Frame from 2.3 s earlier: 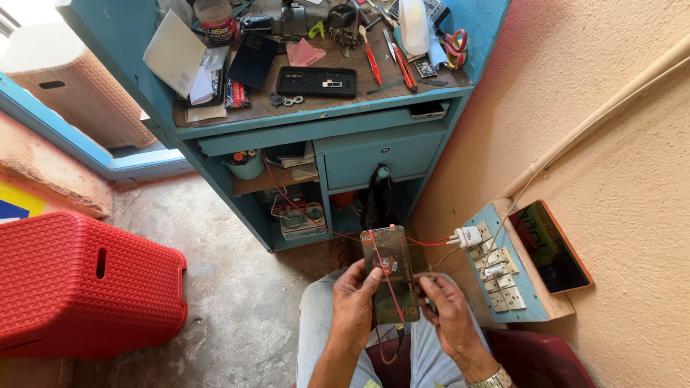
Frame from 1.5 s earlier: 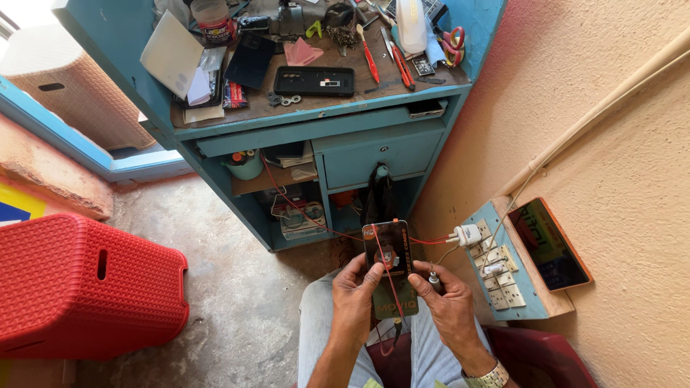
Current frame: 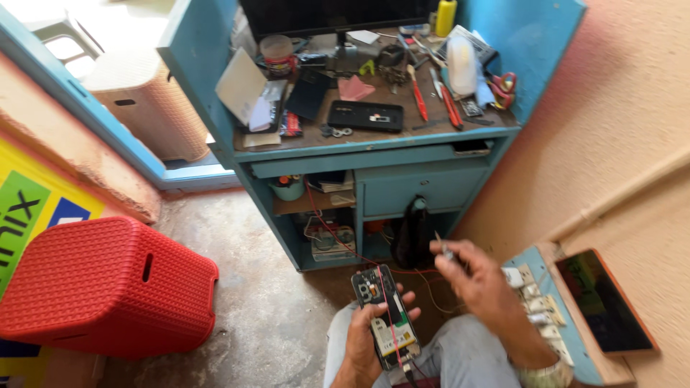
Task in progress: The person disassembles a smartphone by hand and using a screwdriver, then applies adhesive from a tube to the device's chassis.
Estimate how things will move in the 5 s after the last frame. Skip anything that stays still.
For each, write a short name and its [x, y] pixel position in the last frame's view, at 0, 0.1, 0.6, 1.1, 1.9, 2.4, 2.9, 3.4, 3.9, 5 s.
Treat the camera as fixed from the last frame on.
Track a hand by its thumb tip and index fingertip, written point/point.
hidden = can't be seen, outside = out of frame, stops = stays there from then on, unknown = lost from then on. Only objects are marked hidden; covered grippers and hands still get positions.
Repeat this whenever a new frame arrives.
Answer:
opened smartphone with red rubber band: [385, 316] [383, 316] [381, 315] [380, 315] [392, 320] [409, 341] [410, 346] stops
small silver precision screwdriver: [450, 254] [428, 218] [325, 143] [325, 145] [428, 312] [440, 335] [445, 339] [445, 340] [446, 340] [455, 320]
left hand: [382, 306]/[397, 286] [379, 308]/[396, 291] [374, 310]/[381, 291] [376, 307]/[377, 287] [392, 310]/[386, 285] [401, 319]/[409, 319] [406, 325]/[413, 326] [407, 326]/[414, 328] [409, 327]/[416, 324] [409, 334]/[401, 309]
right hand: [441, 263]/[434, 250] [420, 226]/[415, 210] [318, 152]/[326, 137] [313, 151]/[324, 143] [418, 318]/[424, 302] [430, 343]/[435, 325] [433, 347]/[435, 328] [434, 348]/[438, 329] [437, 344]/[440, 330] [444, 318]/[450, 307]

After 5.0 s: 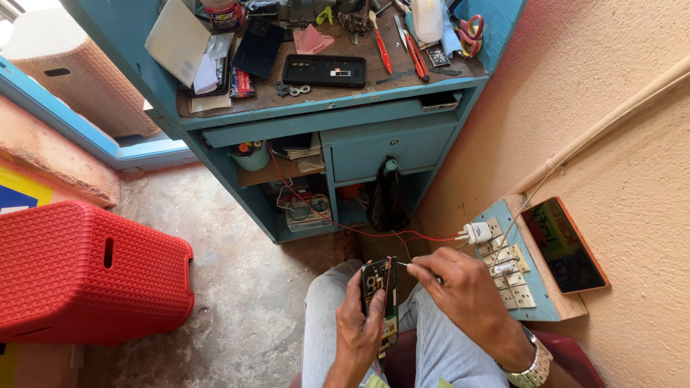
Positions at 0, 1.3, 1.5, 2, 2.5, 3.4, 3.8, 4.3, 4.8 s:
opened smartphone with red rubber band: [382, 305] [378, 294] [379, 293] [377, 293] [378, 293] [383, 292] [375, 288] [369, 283] [367, 282]
small silver precision screwdriver: [423, 272] [418, 261] [418, 260] [418, 259] [419, 259] [419, 255] [421, 171] [364, 62] [339, 68]
left hand: [381, 291]/[372, 267] [378, 280]/[367, 257] [378, 280]/[368, 258] [378, 278]/[366, 254] [377, 278]/[365, 253] [381, 273]/[370, 256] [371, 270]/[364, 259] [366, 274]/[354, 255] [364, 270]/[355, 256]
right hand: [413, 271]/[418, 260] [409, 260]/[415, 248] [407, 257]/[413, 242] [406, 260]/[410, 233] [405, 258]/[414, 238] [403, 263]/[401, 266] [424, 178]/[413, 180] [351, 65]/[357, 58] [325, 74]/[332, 64]

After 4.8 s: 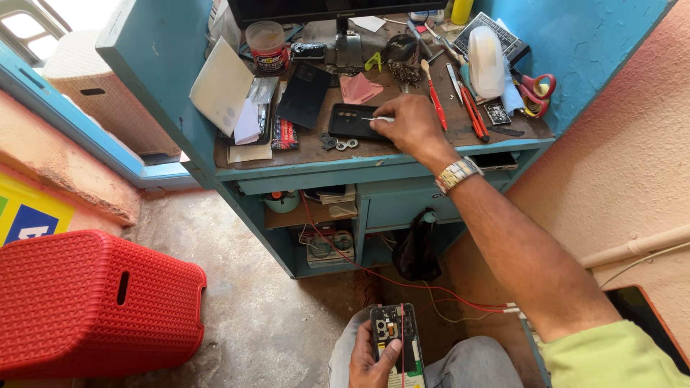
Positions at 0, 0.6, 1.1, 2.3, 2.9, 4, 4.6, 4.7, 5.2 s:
opened smartphone with red rubber band: [399, 351] [399, 361] outside outside outside [402, 374] [401, 372] stops
small silver precision screwdriver: [386, 120] [440, 347] [457, 387] outside outside [430, 382] [431, 377] stops
left hand: [396, 338]/[386, 317] [392, 340]/[388, 315] [412, 375]/[411, 354] [409, 376]/[407, 348] [411, 380]/[381, 328] [399, 370]/[379, 325] [400, 363]/[373, 318] stops
right hand: [371, 125]/[378, 115] [430, 353]/[431, 332] outside/[445, 369] outside/[445, 376] outside/[431, 383] [418, 386]/[422, 359] [418, 381]/[421, 356] [417, 373]/[421, 355] [418, 368]/[424, 343]

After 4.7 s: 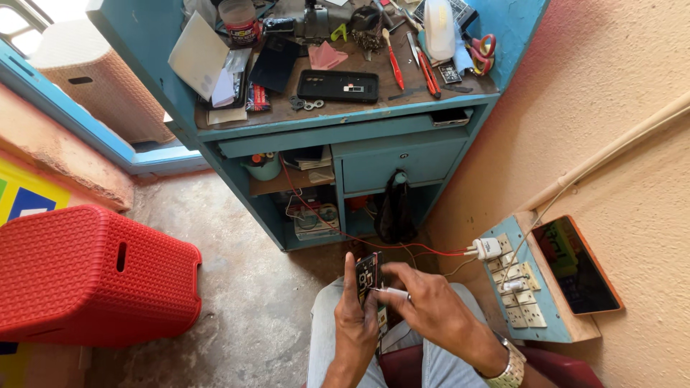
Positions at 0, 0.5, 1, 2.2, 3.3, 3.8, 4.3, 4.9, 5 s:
opened smartphone with red rubber band: [372, 297] [373, 295] [373, 289] [385, 300] [376, 291] [383, 299] [393, 318] [388, 322] [386, 321]
small silver precision screwdriver: [396, 293] [394, 291] [398, 283] [428, 248] [367, 89] [405, 247] [416, 297] [421, 307] [424, 306]
left hand: [372, 294]/[346, 253] [374, 292]/[347, 250] [372, 286]/[347, 246] [382, 283]/[345, 248] [374, 279]/[338, 247] [380, 285]/[371, 256] [387, 298]/[391, 291] [382, 300]/[388, 298] [380, 299]/[387, 298]
right hand: [382, 292]/[387, 278] [383, 287]/[389, 267] [386, 283]/[386, 258] [426, 252]/[427, 247] [354, 89]/[359, 83] [420, 247]/[412, 243] [425, 294]/[415, 291] [416, 309]/[415, 298] [419, 309]/[418, 296]

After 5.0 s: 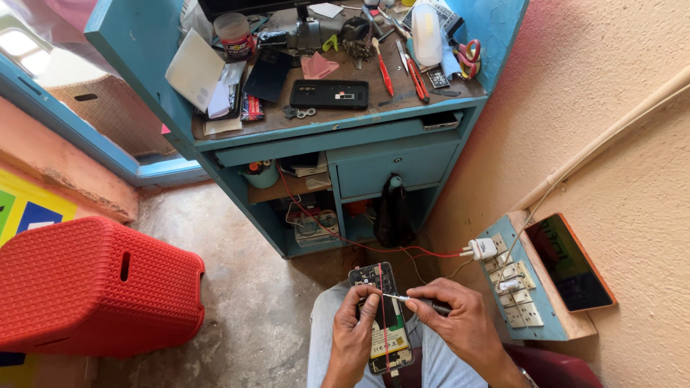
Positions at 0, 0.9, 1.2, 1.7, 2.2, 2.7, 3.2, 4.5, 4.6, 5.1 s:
left hand: [375, 296]/[382, 295] [377, 298]/[384, 297] [379, 298]/[385, 296] [388, 306]/[384, 288] [386, 306]/[377, 275] [384, 306]/[354, 264] [380, 307]/[348, 263] stops
right hand: [412, 304]/[411, 293] [408, 308]/[408, 294] [408, 308]/[407, 293] [412, 308]/[411, 294] [407, 314]/[406, 299] [403, 306]/[408, 292] [397, 307]/[406, 291] [394, 303]/[400, 286] [394, 306]/[399, 281] [396, 295]/[401, 283]

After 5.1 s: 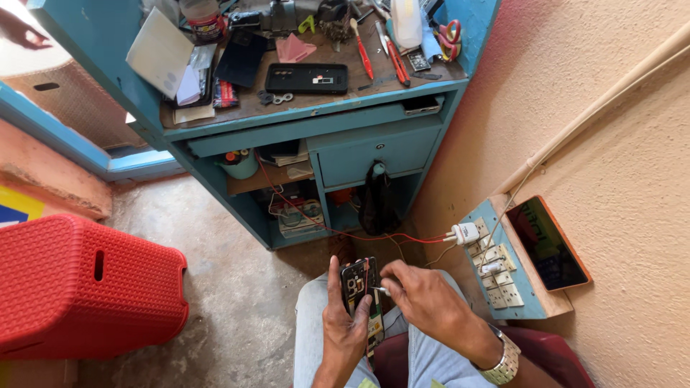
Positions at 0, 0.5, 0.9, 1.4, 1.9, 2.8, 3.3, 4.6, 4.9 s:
opened smartphone with red rubber band: [362, 305] [363, 305] [365, 304] [375, 292] [385, 299] [398, 329] [399, 328] [377, 310] [362, 303]
small silver precision screwdriver: [390, 292] [396, 292] [398, 291] [407, 270] [426, 249] [430, 257] [431, 256] [411, 209] [383, 114]
left hand: [366, 298]/[330, 256] [367, 298]/[331, 256] [370, 297]/[335, 255] [378, 278]/[343, 233] [392, 289]/[355, 238] [409, 315]/[368, 253] [408, 314]/[367, 253] [383, 298]/[343, 254] [366, 294]/[327, 257]
right hand: [382, 283]/[386, 272] [383, 301]/[384, 266] [386, 300]/[388, 260] [394, 271]/[399, 248] [416, 262]/[403, 239] [427, 293]/[420, 272] [428, 293]/[421, 274] [406, 225]/[392, 210] [379, 120]/[381, 105]

